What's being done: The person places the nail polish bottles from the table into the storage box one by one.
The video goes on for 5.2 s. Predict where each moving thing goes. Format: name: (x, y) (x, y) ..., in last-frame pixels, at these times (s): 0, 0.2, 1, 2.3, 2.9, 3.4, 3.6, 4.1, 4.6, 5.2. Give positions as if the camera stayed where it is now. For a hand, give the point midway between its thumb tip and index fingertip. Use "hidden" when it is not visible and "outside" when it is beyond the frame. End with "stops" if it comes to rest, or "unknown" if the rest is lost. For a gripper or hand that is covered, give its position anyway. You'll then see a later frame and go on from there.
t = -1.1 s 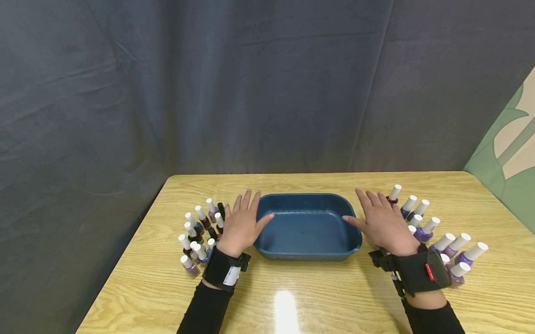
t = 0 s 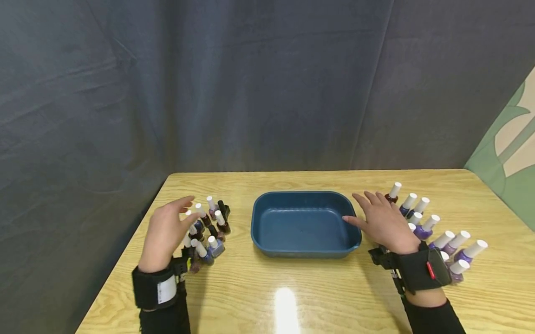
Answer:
dark red nail polish bottle: (188, 244) (188, 244) (187, 242) (175, 225) (224, 212) (267, 226) (269, 230) (269, 237) stops
left hand: (204, 207) (183, 221) (191, 237) (173, 218) (223, 205) (274, 218) (279, 222) (280, 229) (278, 232) (277, 233)

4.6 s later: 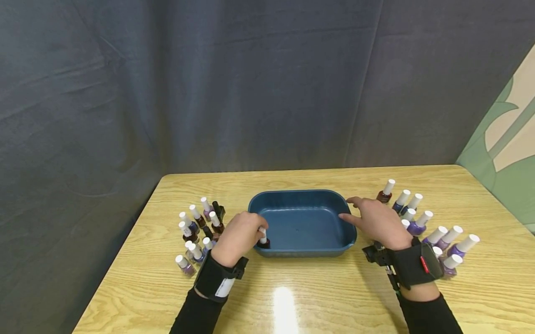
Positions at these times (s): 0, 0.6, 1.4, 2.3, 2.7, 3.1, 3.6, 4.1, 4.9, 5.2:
mauve nail polish bottle: (186, 265) (186, 265) (186, 265) (186, 265) (187, 266) (187, 267) (176, 271) (188, 260) (249, 224) (265, 219)
left hand: (274, 232) (272, 233) (216, 225) (184, 258) (182, 259) (184, 264) (178, 266) (191, 258) (252, 220) (268, 216)

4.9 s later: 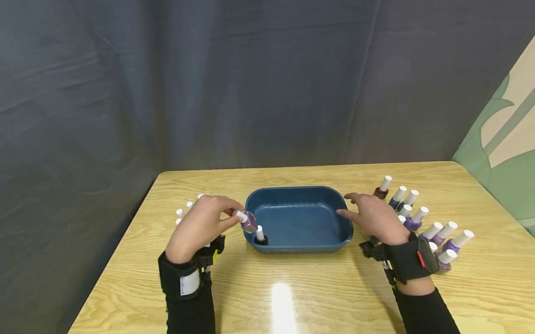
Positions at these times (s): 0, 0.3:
mauve nail polish bottle: (247, 221) (262, 216)
left hand: (250, 217) (265, 213)

